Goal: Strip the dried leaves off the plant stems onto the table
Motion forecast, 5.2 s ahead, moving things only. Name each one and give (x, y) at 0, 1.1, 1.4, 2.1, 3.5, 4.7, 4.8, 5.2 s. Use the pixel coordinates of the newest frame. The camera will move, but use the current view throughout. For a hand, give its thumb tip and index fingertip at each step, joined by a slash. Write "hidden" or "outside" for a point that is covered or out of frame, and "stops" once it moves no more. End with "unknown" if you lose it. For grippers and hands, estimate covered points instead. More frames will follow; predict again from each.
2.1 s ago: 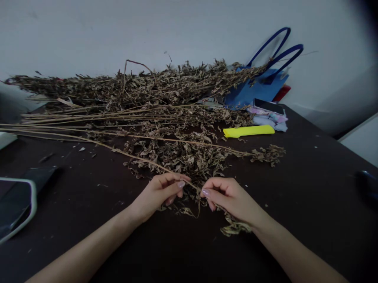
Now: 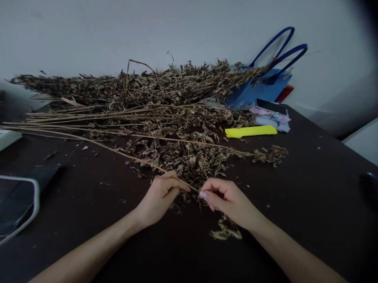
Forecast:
long dried plant stem: (148, 164) (142, 160) (142, 160) (139, 157) (134, 153) (130, 150) stops
left hand: (180, 186)/(192, 191) (186, 181)/(184, 187) (185, 181)/(183, 188) (183, 177)/(180, 184) (176, 170)/(173, 177) (173, 167)/(170, 173) stops
right hand: (201, 193)/(203, 201) (201, 192)/(198, 197) (200, 189)/(201, 200) (205, 188)/(200, 193) (207, 184)/(198, 186) (204, 197)/(193, 191) (201, 195)/(193, 193) (203, 198)/(198, 180)

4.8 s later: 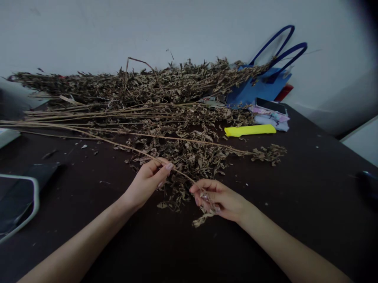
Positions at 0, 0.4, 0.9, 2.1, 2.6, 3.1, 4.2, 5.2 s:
long dried plant stem: (130, 148) (129, 148) (133, 150) (128, 147) (129, 147) (127, 147) (127, 154) (133, 156)
left hand: (172, 165)/(170, 171) (170, 165)/(168, 172) (170, 165)/(167, 172) (164, 160)/(162, 166) (164, 160)/(163, 167) (164, 160)/(162, 167) (172, 165)/(169, 170) (181, 173)/(178, 180)
right hand: (201, 193)/(192, 192) (203, 196)/(197, 179) (207, 180)/(203, 181) (199, 184)/(195, 192) (202, 189)/(193, 192) (202, 184)/(199, 191) (215, 166)/(215, 177) (209, 177)/(207, 179)

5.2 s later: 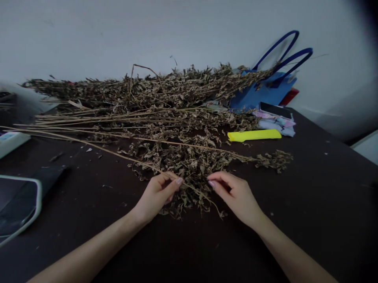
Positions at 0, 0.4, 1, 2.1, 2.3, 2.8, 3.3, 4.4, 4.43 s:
long dried plant stem: (136, 161) (143, 163) (150, 172) (161, 178) (165, 177) (169, 171) (172, 176) (184, 180) (185, 180)
left hand: (183, 180)/(179, 186) (180, 177)/(181, 177) (192, 190)/(190, 197) (183, 182)/(187, 187) (179, 179)/(184, 180) (161, 164)/(164, 167) (172, 174)/(177, 176) (174, 176)/(185, 176) (175, 176)/(185, 177)
right hand: (211, 184)/(210, 186) (206, 194)/(205, 200) (203, 195)/(201, 195) (207, 199)/(202, 192) (210, 198)/(202, 197) (218, 191)/(212, 189) (215, 193)/(209, 184) (216, 192)/(209, 191) (216, 192)/(209, 191)

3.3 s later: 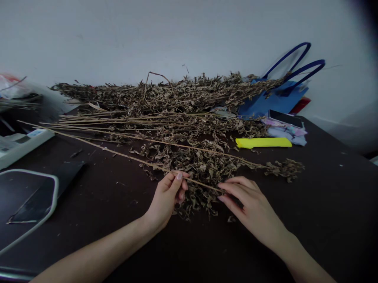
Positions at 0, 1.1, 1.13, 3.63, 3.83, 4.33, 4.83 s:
long dried plant stem: (183, 178) (195, 182) (195, 182) hidden hidden hidden hidden
long dried stem with leafy tip: (193, 148) (193, 148) (193, 148) (193, 148) (186, 147) (187, 147) (196, 155)
left hand: (183, 175)/(188, 177) (185, 177)/(195, 178) (186, 177)/(195, 179) (181, 189)/(172, 201) (177, 198)/(166, 206) (177, 185)/(172, 191) (187, 193)/(185, 199)
right hand: (224, 196)/(219, 187) (226, 195)/(218, 194) (225, 195)/(218, 194) (300, 176)/(291, 170) (236, 162)/(228, 158) (229, 167)/(223, 158) (229, 165)/(226, 160)

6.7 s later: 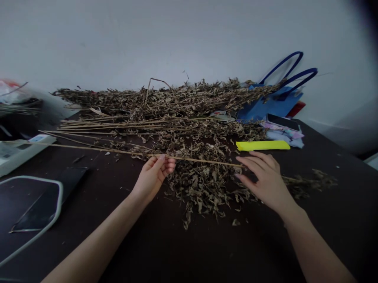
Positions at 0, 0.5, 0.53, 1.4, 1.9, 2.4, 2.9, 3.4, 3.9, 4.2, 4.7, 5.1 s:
long dried stem with leafy tip: (207, 161) (213, 170) (213, 169) (222, 171) (224, 170) (222, 171) (222, 171) (220, 172) (218, 174) (218, 177) stops
left hand: (167, 158)/(168, 159) (179, 167)/(180, 165) (179, 167)/(180, 163) (176, 165)/(177, 168) (171, 161)/(172, 157) (170, 159)/(171, 158) (181, 169)/(183, 160) (186, 173)/(186, 169) (184, 170)/(185, 160) (187, 172)/(191, 171) (190, 176)/(188, 190) (191, 181)/(189, 186)
right hand: (238, 175)/(236, 159) (233, 178)/(226, 172) (234, 177)/(227, 172) (231, 179)/(227, 170) (235, 176)/(230, 173) (234, 176)/(232, 175) (234, 176)/(232, 176) (232, 178)/(229, 176) (231, 180)/(227, 178) stops

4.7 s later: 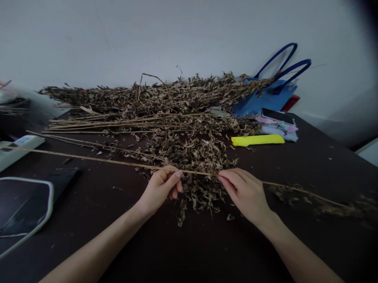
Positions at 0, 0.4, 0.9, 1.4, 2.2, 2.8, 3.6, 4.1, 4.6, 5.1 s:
long dried stem with leafy tip: (211, 175) (210, 173) (209, 174) (208, 174) (205, 175) (205, 175) (210, 181) (211, 182) (210, 186) (211, 183)
left hand: (183, 172)/(181, 187) (184, 177)/(183, 183) (178, 168)/(181, 172) (179, 169)/(181, 179) (178, 169)/(181, 178) (177, 168)/(178, 174) (181, 171)/(182, 179) (183, 173)/(184, 183) (186, 178)/(189, 187) (184, 176)/(184, 181)
right hand: (223, 178)/(218, 177) (224, 177)/(220, 176) (223, 178)/(218, 176) (218, 181)/(214, 163) (228, 179)/(221, 169) (227, 175)/(226, 158) (231, 171)/(229, 176) (225, 180)/(215, 171) (219, 188)/(206, 185) (228, 178)/(217, 175)

